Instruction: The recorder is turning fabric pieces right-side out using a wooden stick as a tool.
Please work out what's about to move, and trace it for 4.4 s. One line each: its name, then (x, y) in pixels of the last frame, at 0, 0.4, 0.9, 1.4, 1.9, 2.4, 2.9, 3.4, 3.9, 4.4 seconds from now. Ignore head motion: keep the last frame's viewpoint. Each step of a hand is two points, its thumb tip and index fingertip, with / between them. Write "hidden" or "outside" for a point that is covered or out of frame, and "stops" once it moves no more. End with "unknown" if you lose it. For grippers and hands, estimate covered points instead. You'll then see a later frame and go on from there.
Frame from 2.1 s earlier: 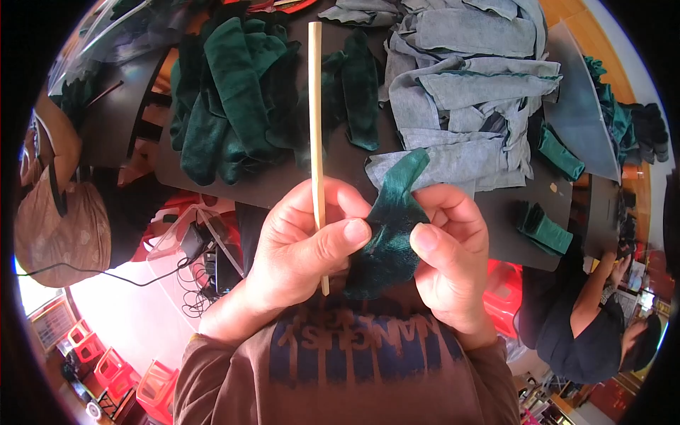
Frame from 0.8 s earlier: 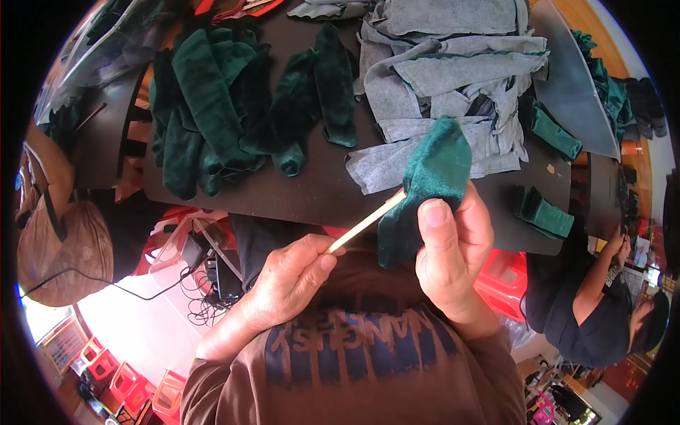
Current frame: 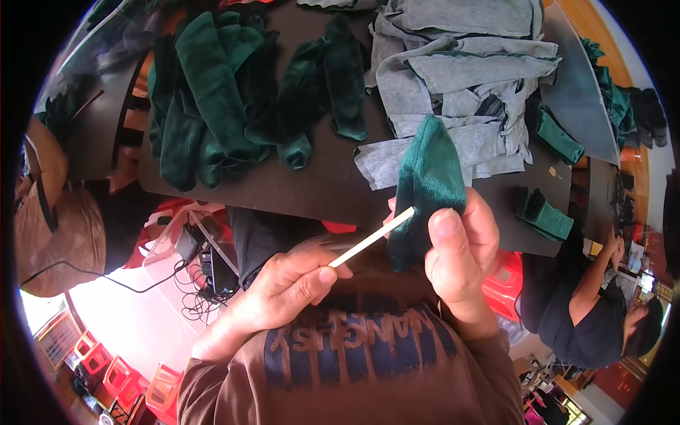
wooden stick: (371, 238) (373, 251) (368, 246) (340, 257) (355, 277) (360, 273) (351, 273) (346, 270) (351, 275) (347, 282)
green velvet fabric piece: (427, 191) (429, 205) (408, 201) (374, 217) (397, 248) (414, 252) (395, 250) (396, 251) (416, 255) (405, 271)
left hand: (331, 275)/(340, 270) (330, 282)/(333, 270) (335, 279)/(344, 277) (331, 269)/(350, 278) (351, 287)/(358, 300) (355, 287)/(360, 295) (346, 283)/(360, 291) (342, 280)/(353, 292) (346, 282)/(356, 299) (346, 292)/(349, 301)
right hand: (443, 220)/(419, 201) (452, 220)/(423, 205) (441, 215)/(406, 206) (365, 258)/(368, 254) (405, 254)/(386, 239) (426, 249)/(412, 228) (402, 250)/(379, 224) (421, 234)/(388, 241) (449, 247)/(429, 201) (409, 270)/(402, 239)

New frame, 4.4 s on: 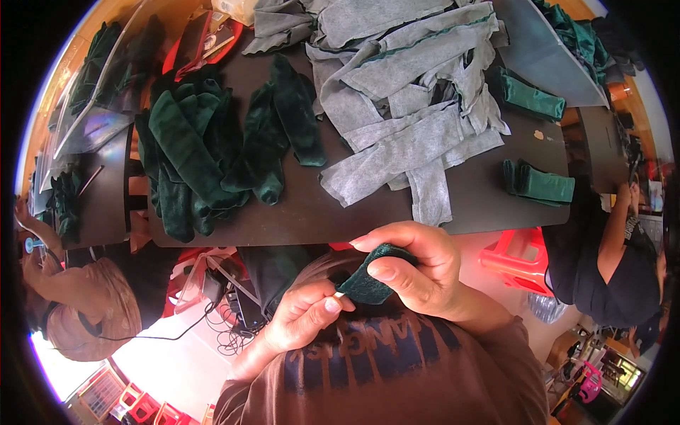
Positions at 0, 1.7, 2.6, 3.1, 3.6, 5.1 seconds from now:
green velvet fabric piece: (369, 276) (365, 278) (372, 299) (376, 298) (384, 287) (381, 286)
right hand: (372, 274)/(361, 247) (376, 270)/(358, 261) (369, 278)/(362, 273) (374, 274)/(363, 264) (414, 251)/(375, 245) (373, 272)/(377, 260)

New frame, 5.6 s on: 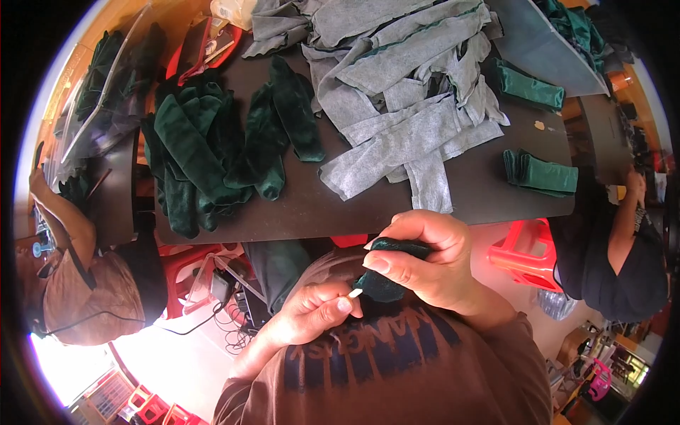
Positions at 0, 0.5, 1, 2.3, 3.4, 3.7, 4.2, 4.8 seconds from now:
wooden stick: (355, 292) (356, 296) (360, 297) (347, 292) (348, 280) (348, 276) (343, 282) (349, 287)
green velvet fabric piece: (382, 280) (386, 260) (381, 263) (368, 274) (362, 248) (367, 254) (368, 258) (378, 259)
left hand: (346, 301)/(357, 318) (354, 303)/(363, 316) (359, 307)/(367, 315) (339, 299)/(359, 314) (334, 273)/(353, 282) (348, 286)/(364, 279) (347, 292)/(360, 285) (355, 297)/(363, 283)
right hand: (372, 266)/(379, 251) (366, 277)/(367, 265) (358, 284)/(359, 271) (379, 264)/(352, 249) (392, 352)/(376, 296) (388, 242)/(380, 226) (384, 256)/(381, 252) (389, 274)/(373, 254)

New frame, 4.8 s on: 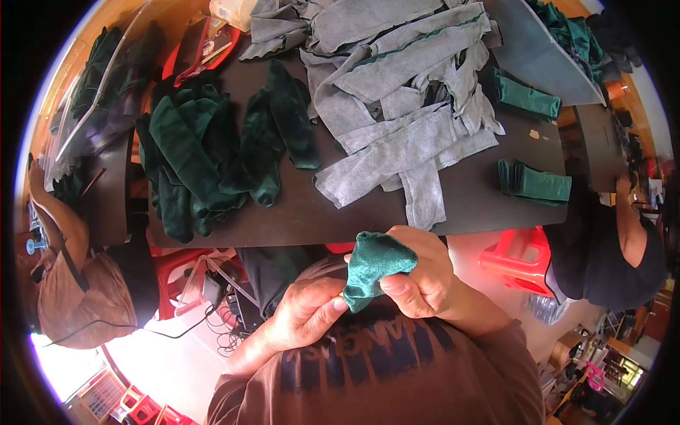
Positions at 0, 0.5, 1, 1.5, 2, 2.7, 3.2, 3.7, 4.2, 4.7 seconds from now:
green velvet fabric piece: (372, 268) (376, 270) (371, 275) (374, 279) (372, 267) (371, 277) (373, 275) (369, 270) (379, 268) (380, 280)
left hand: (348, 304)/(356, 290) (347, 303)/(352, 294) (339, 302)/(352, 294) (346, 305)/(362, 303) (344, 302)/(360, 302) (343, 308)/(352, 309) (346, 306)/(359, 307) (336, 302)/(354, 308) (341, 303)/(350, 300) (348, 306)/(342, 309)
right hand: (382, 283)/(367, 263) (384, 284)/(374, 270) (377, 284)/(365, 263) (380, 284)/(383, 275) (384, 275)/(373, 266) (383, 286)/(376, 269) (372, 282)/(367, 271) (374, 274)/(364, 263) (376, 278)/(368, 265) (364, 299)/(358, 288)

